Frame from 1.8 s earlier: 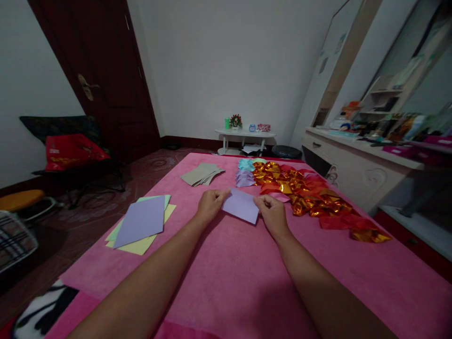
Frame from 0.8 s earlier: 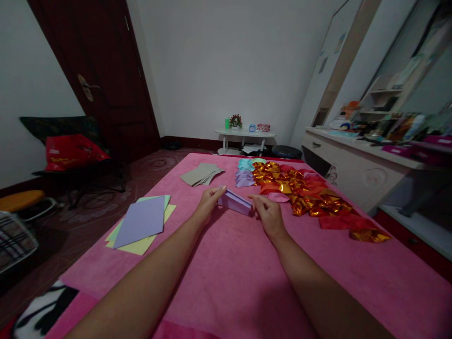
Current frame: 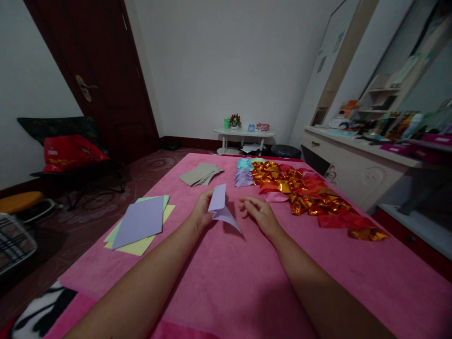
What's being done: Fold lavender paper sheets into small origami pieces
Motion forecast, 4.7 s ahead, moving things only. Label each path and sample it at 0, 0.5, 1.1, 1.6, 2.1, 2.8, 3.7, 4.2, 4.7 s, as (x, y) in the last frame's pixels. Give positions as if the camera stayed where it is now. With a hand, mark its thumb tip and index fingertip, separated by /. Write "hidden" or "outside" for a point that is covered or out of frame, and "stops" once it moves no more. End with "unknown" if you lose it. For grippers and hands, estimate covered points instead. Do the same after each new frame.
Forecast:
folded lavender paper: (222, 209) (222, 218) (241, 215) (240, 204) (237, 207) (229, 227) (229, 246) (230, 234) (229, 236)
left hand: (222, 193)/(221, 194) (222, 189)/(228, 189) (230, 193)/(229, 197) (232, 198)/(232, 192) (239, 203)/(238, 198) (224, 216)/(220, 198) (213, 268)/(223, 244) (220, 237)/(218, 245) (221, 236)/(212, 243)
right hand: (245, 202)/(239, 200) (233, 211)/(231, 205) (247, 201)/(249, 205) (255, 196)/(256, 199) (251, 197)/(251, 198) (244, 218)/(247, 216) (253, 259)/(241, 249) (249, 242)/(248, 250) (249, 247)/(252, 251)

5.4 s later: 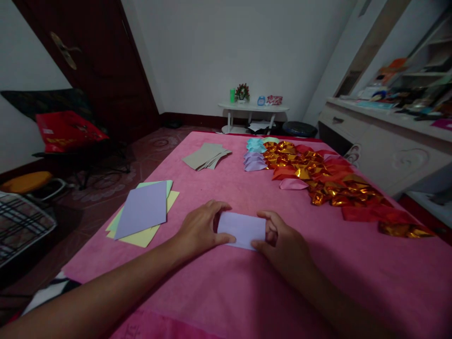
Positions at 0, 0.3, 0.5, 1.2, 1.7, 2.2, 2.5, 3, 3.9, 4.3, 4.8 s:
folded lavender paper: (242, 230) (243, 221) (246, 189) (244, 191) (240, 188) (243, 191) (239, 191) (242, 190) stops
left hand: (233, 239)/(230, 209) (234, 226)/(229, 200) (234, 195)/(226, 180) (242, 202)/(240, 188) (237, 197)/(235, 190) (243, 203)/(242, 198) (237, 193)/(238, 195) (234, 192)/(235, 195) (233, 190)/(229, 199) stops
right hand: (257, 242)/(257, 216) (256, 227)/(258, 207) (260, 194)/(263, 184) (261, 192)/(261, 189) (257, 195)/(254, 197) (255, 197)/(254, 194) (249, 201)/(247, 200) (254, 194)/(253, 202) (257, 194)/(260, 205) (259, 193)/(262, 204) (260, 192)/(262, 202)

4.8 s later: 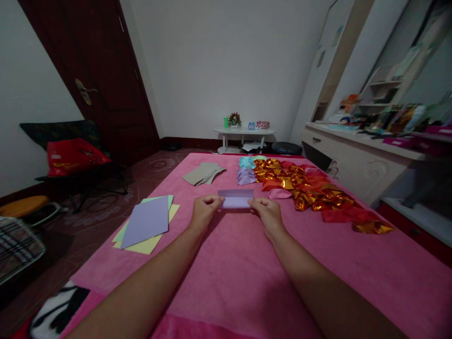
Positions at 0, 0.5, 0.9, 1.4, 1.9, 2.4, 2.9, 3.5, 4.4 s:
folded lavender paper: (237, 199) (236, 198) (234, 204) (232, 212) (235, 214) (237, 214) (231, 210) (233, 218) (233, 219)
left hand: (224, 198)/(223, 206) (224, 198)/(221, 206) (222, 202)/(217, 200) (221, 208)/(223, 207) (228, 211)/(229, 209) (251, 226)/(235, 213) (239, 225)/(237, 223) (226, 229)/(236, 224) (228, 224)/(231, 216)
right hand: (250, 200)/(252, 208) (250, 200)/(251, 207) (249, 208)/(250, 210) (247, 218)/(240, 215) (246, 219)/(240, 220) (247, 216)/(241, 216) (248, 208)/(243, 204) (243, 235)/(234, 238) (243, 236)/(236, 238)

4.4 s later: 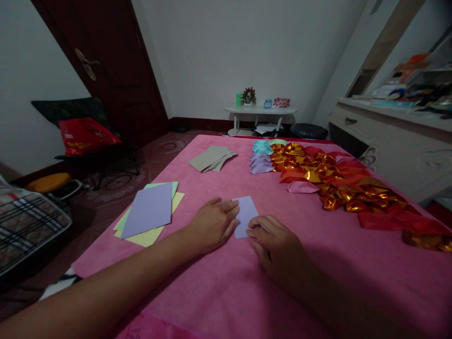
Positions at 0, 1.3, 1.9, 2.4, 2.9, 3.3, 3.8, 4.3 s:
left hand: (239, 222)/(242, 211) (243, 227)/(244, 230) (243, 223)/(239, 227) (244, 226)/(242, 229) (241, 223)/(236, 226) (243, 222)/(237, 227) (239, 223)/(237, 224) (235, 220)/(243, 224)
right hand: (256, 239)/(247, 239) (262, 238)/(257, 244) (259, 242)/(258, 250) (261, 244)/(257, 251) (261, 243)/(257, 250) (259, 242)/(256, 250) (258, 242)/(249, 244) (258, 240)/(250, 242)

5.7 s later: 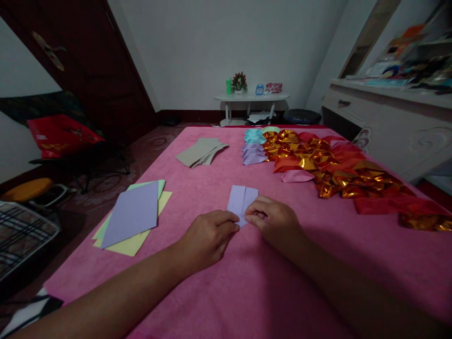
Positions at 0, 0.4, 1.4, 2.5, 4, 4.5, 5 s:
folded lavender paper: (241, 204) (240, 205) (244, 207) (259, 208) (240, 228) (241, 228) (238, 225)
left hand: (232, 232)/(242, 230) (236, 233)/(247, 230) (245, 229)/(243, 230) (244, 203)/(238, 207) (254, 211)/(264, 220) (232, 263)/(241, 241) (231, 250)/(236, 239)
right hand: (249, 217)/(248, 219) (248, 217)/(249, 213) (242, 194)/(237, 190) (270, 211)/(273, 209) (260, 237)/(250, 237) (261, 240)/(250, 236) (251, 241)/(249, 245)

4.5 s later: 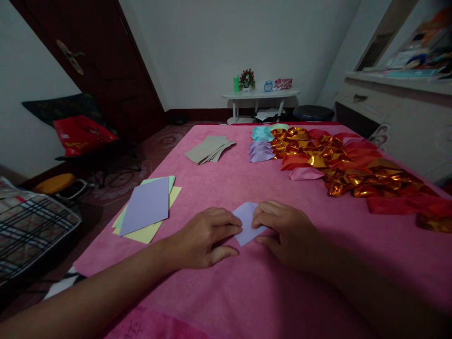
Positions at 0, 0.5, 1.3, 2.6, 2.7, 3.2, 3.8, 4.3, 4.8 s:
left hand: (239, 254)/(248, 235) (238, 242)/(243, 233) (233, 234)/(237, 236) (235, 228)/(240, 225) (233, 228)/(242, 230) (234, 233)/(242, 226) (246, 246)/(256, 235) stops
right hand: (267, 235)/(256, 230) (257, 235)/(256, 239) (252, 230)/(257, 240) (253, 225)/(257, 234) (255, 226)/(258, 234) (253, 235)/(247, 238) (265, 215)/(259, 225) (265, 220)/(260, 226) (259, 218)/(259, 218)

